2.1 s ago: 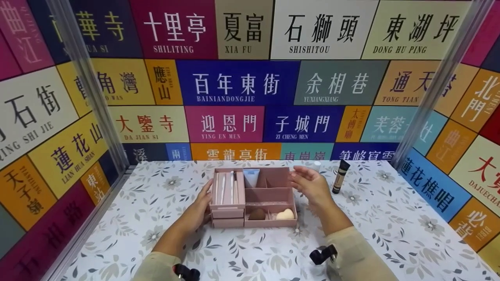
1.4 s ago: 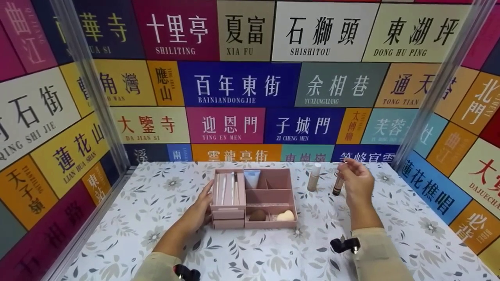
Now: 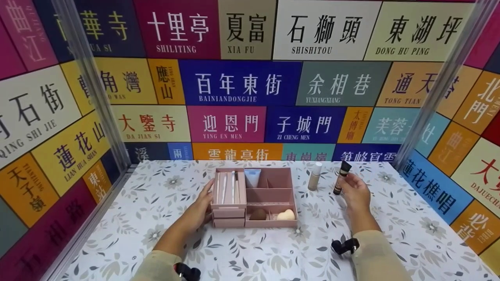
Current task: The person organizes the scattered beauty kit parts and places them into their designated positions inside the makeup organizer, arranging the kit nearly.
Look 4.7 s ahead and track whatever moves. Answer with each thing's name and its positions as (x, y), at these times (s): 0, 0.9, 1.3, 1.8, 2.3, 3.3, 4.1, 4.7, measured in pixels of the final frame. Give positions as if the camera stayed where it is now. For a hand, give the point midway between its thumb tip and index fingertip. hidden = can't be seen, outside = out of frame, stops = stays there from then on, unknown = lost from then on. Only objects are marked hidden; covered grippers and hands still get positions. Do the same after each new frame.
black and beige makeup tube: (341, 178) (340, 179) (340, 177) (332, 172) (319, 170) (268, 169) (264, 176) (263, 175)
right hand: (348, 172) (344, 171) (346, 166) (340, 159) (326, 156) (275, 158) (269, 169) (271, 166)

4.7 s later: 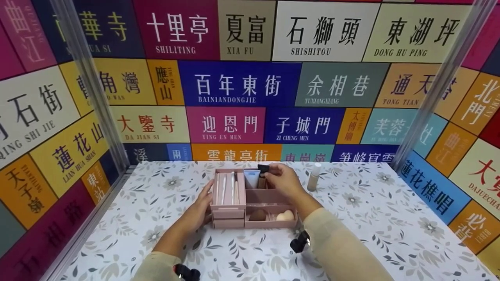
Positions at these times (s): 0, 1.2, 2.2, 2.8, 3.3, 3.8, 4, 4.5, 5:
beige bottle with white cap: (313, 176) (313, 176) (313, 176) (313, 178) (311, 168) (301, 160) (294, 162) (285, 169) (282, 174)
right hand: (270, 167) (309, 167) (325, 164) (321, 163) (319, 154) (309, 147) (302, 148) (292, 156) (288, 161)

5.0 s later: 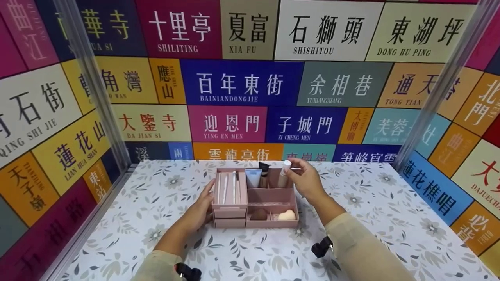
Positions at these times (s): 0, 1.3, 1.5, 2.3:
right hand: (290, 160) (286, 170) (288, 169) (302, 169)

